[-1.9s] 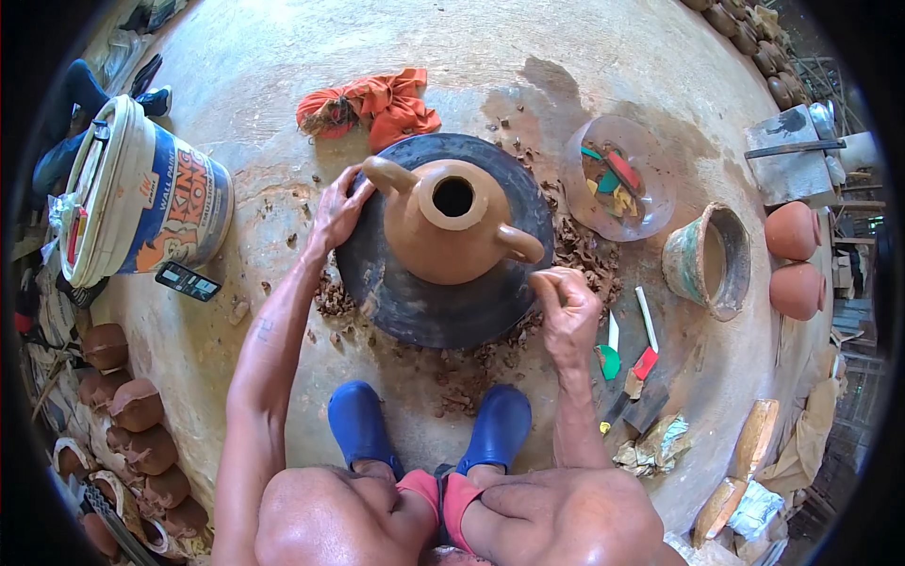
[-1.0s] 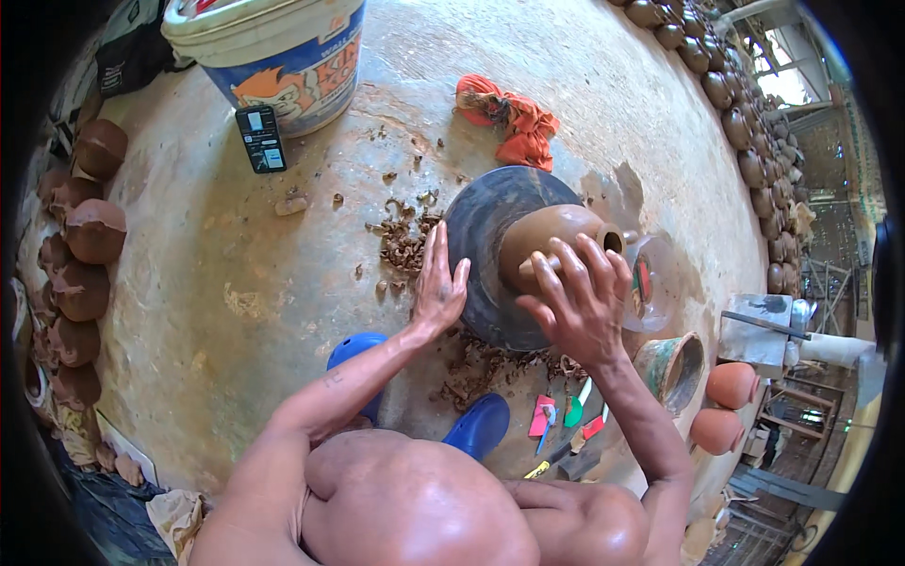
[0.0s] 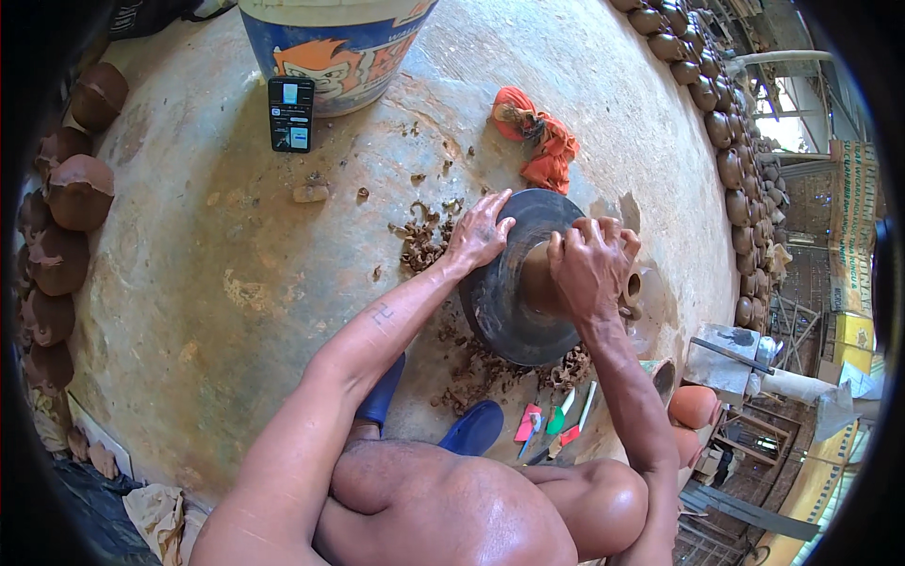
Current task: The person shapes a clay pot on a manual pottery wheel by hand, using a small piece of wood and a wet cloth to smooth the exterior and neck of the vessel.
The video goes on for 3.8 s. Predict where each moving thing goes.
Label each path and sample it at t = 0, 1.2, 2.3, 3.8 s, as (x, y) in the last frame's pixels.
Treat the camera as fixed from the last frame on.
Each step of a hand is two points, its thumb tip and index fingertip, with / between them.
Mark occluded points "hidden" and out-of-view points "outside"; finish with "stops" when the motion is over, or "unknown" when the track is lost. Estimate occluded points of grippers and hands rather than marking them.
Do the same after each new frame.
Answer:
two-handled clay pot: (566, 279) (555, 279) (580, 282) (585, 279)
dark round pottery wheel: (529, 279) (529, 280) (537, 278) (551, 286)
left hand: (514, 220)/(506, 190) (522, 216)/(519, 188) (501, 227)/(489, 202) (527, 281)/(494, 193)
right hand: (561, 239)/(575, 234) (562, 284)/(573, 273) (572, 312)/(572, 313) (503, 320)/(528, 273)

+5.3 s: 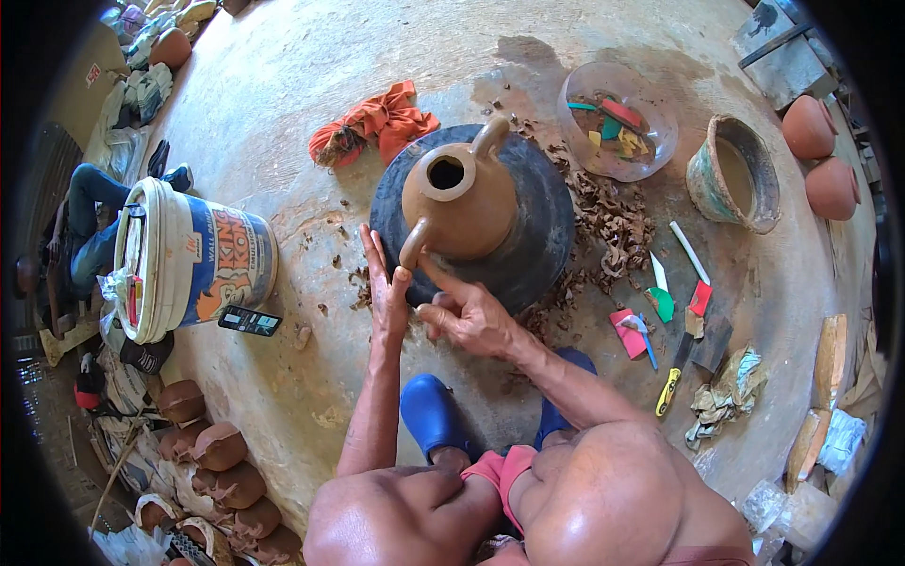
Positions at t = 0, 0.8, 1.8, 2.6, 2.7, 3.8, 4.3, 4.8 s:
right hand: (422, 309)/(415, 252) (446, 288)/(433, 249) (442, 297)/(429, 255) (450, 297)/(433, 253) (457, 303)/(442, 267) (546, 250)/(549, 254) (431, 212)/(469, 102) (686, 293)/(694, 286)

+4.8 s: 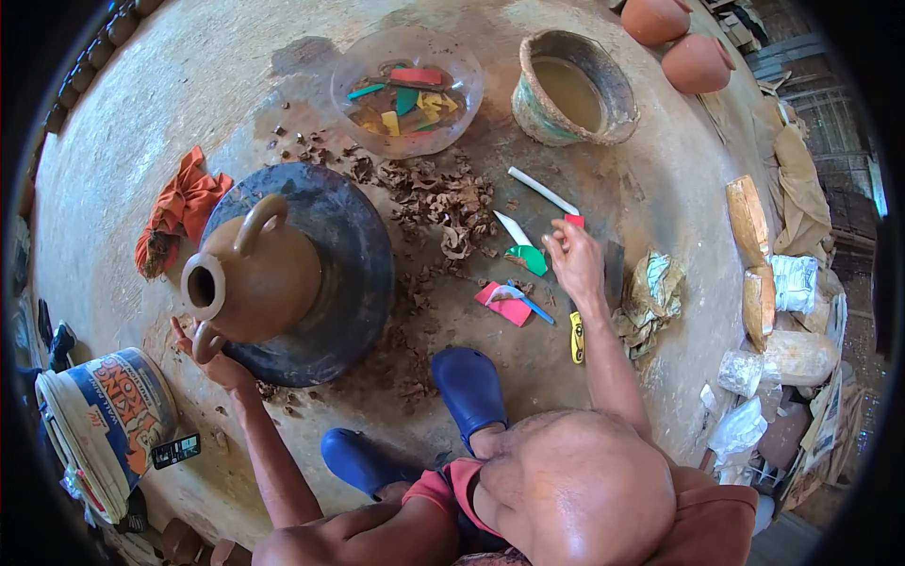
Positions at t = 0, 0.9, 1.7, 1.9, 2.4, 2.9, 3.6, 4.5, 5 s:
two-handled clay pot: (254, 279) (254, 279) (254, 279) (254, 279) (254, 279) (237, 288) (274, 269) (298, 254) (293, 256)
dark round pottery wheel: (298, 275) (298, 275) (298, 275) (298, 275) (298, 275) (284, 282) (300, 272) (316, 265) (308, 267)
small clay-stained wet cloth: hidden hidden (593, 125) (570, 88) (570, 75) (266, 192) (221, 275) (224, 284) (226, 280)
left hand: (202, 331)/(197, 314) (194, 341)/(175, 331) (194, 352)/(196, 343) (203, 349)/(203, 343) (203, 354)/(193, 340) (198, 283)/(204, 277) (288, 369)/(292, 361) (359, 368)/(387, 368) (368, 377)/(395, 383)
right hand: (544, 233)/(551, 220) (567, 254)/(568, 253) (597, 128)/(589, 124) (576, 91)/(572, 89) (588, 76)/(580, 69) (297, 182)/(257, 161) (254, 265)/(214, 254) (249, 270)/(216, 256) (258, 273)/(225, 256)

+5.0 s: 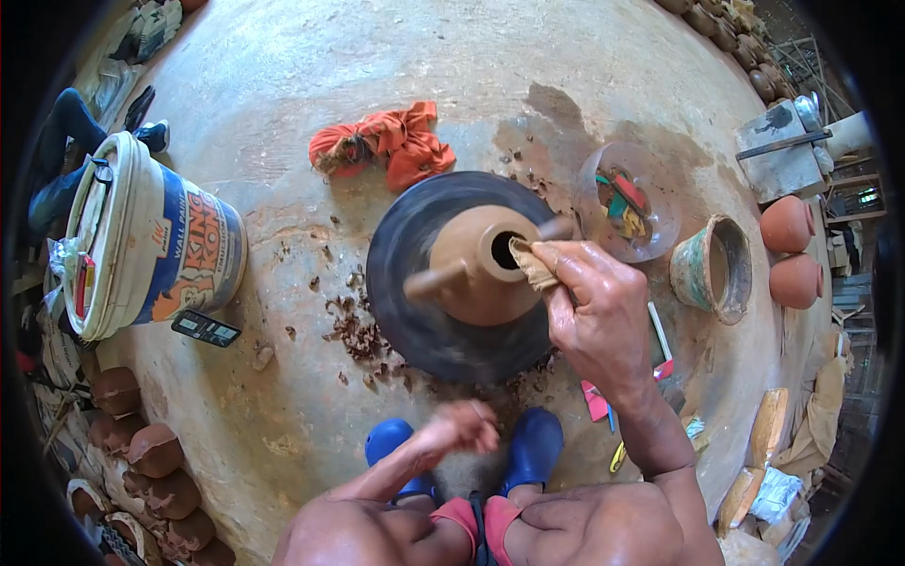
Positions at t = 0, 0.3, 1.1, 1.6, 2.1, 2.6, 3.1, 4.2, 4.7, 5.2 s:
two-handled clay pot: (485, 265) (488, 264) (482, 263) (484, 260) (491, 261) (493, 262) (498, 262) (503, 260) (494, 264) (491, 260)
small clay-stained wet cloth: (533, 265) (561, 239) (529, 253) (535, 252) (558, 246) (521, 210) (528, 213) (540, 222) (531, 247) (545, 238)
left hand: (478, 397)/(486, 414) (417, 360)/(416, 365) (433, 356)/(444, 380) (452, 373)/(467, 394) (479, 416)/(489, 432) (377, 304)/(381, 302) (438, 356)/(432, 351) (400, 319)/(421, 332) (413, 334)/(425, 347) (384, 313)/(374, 309)
right hand: (564, 282)/(548, 249) (573, 253)/(561, 222) (549, 274)/(536, 240) (541, 269)/(539, 240) (562, 273)/(560, 245) (549, 269)/(525, 233) (548, 277)/(543, 248) (558, 235)/(542, 210) (553, 263)/(540, 231) (567, 252)/(559, 235)

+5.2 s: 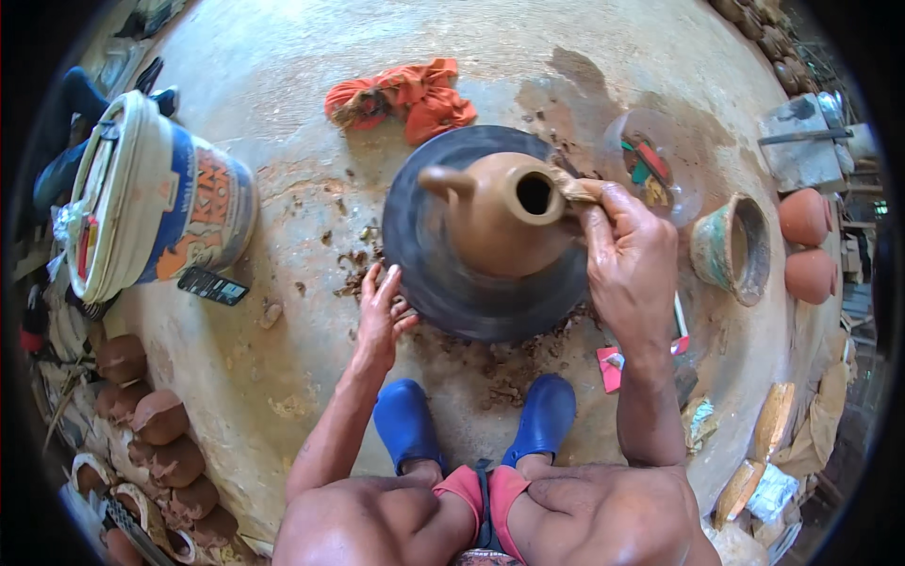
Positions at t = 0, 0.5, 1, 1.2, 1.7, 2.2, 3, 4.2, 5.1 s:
small clay-stained wet cloth: (571, 188) (579, 190) (590, 175) (578, 175) (579, 182) stops
left hand: (394, 268)/(384, 265) (431, 286)/(429, 291) (389, 307)/(369, 301) (252, 278)/(220, 292) (243, 263)/(210, 281) (246, 256)/(210, 275) (485, 349)/(486, 359) (423, 290)/(431, 298) (458, 300)/(460, 310)
right hand: (595, 204)/(586, 187) (599, 202)/(594, 200) (601, 187)/(596, 187) (597, 188)/(593, 188) (601, 193)/(595, 194) (601, 192)/(594, 187) (580, 199)/(578, 198) (583, 199)/(579, 193) (600, 193)/(593, 189)

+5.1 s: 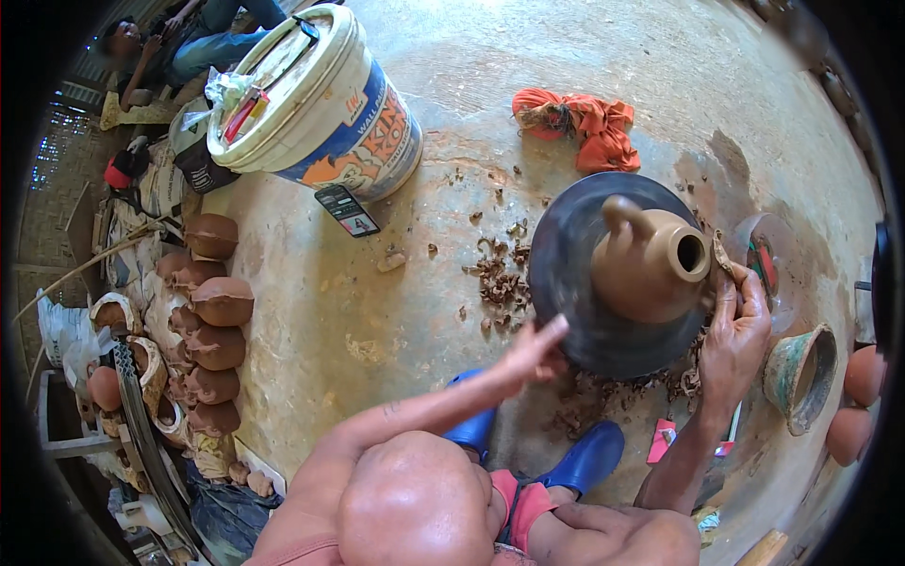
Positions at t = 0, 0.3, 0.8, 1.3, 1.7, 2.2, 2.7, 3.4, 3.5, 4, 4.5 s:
two-handled clay pot: (651, 266) (642, 265) (646, 266) (634, 256) (633, 260) (635, 259) (644, 262) stops
small clay-stained wet cloth: (723, 256) (717, 253) (717, 257) (718, 249) (728, 263) (751, 362) (713, 445) hidden hidden hidden hidden
left hand: (568, 321)/(559, 332) (586, 369)/(579, 395) (587, 384)/(583, 407) (523, 281)/(530, 291) (517, 277)/(529, 289) (503, 282)/(512, 283) (527, 279)/(527, 277) (510, 271)/(497, 260) (457, 248)/(434, 237) (361, 212)/(314, 215) (390, 222)/(343, 217)
right hand: (727, 271)/(721, 267) (724, 269)/(718, 264) (721, 271)/(717, 263) (712, 263)/(710, 258) (710, 273)/(706, 271) (750, 373)/(748, 365) (744, 406)/(744, 406) (724, 283)/(766, 248) (750, 299)/(779, 277) (731, 352)/(753, 334) (714, 363)/(734, 344)

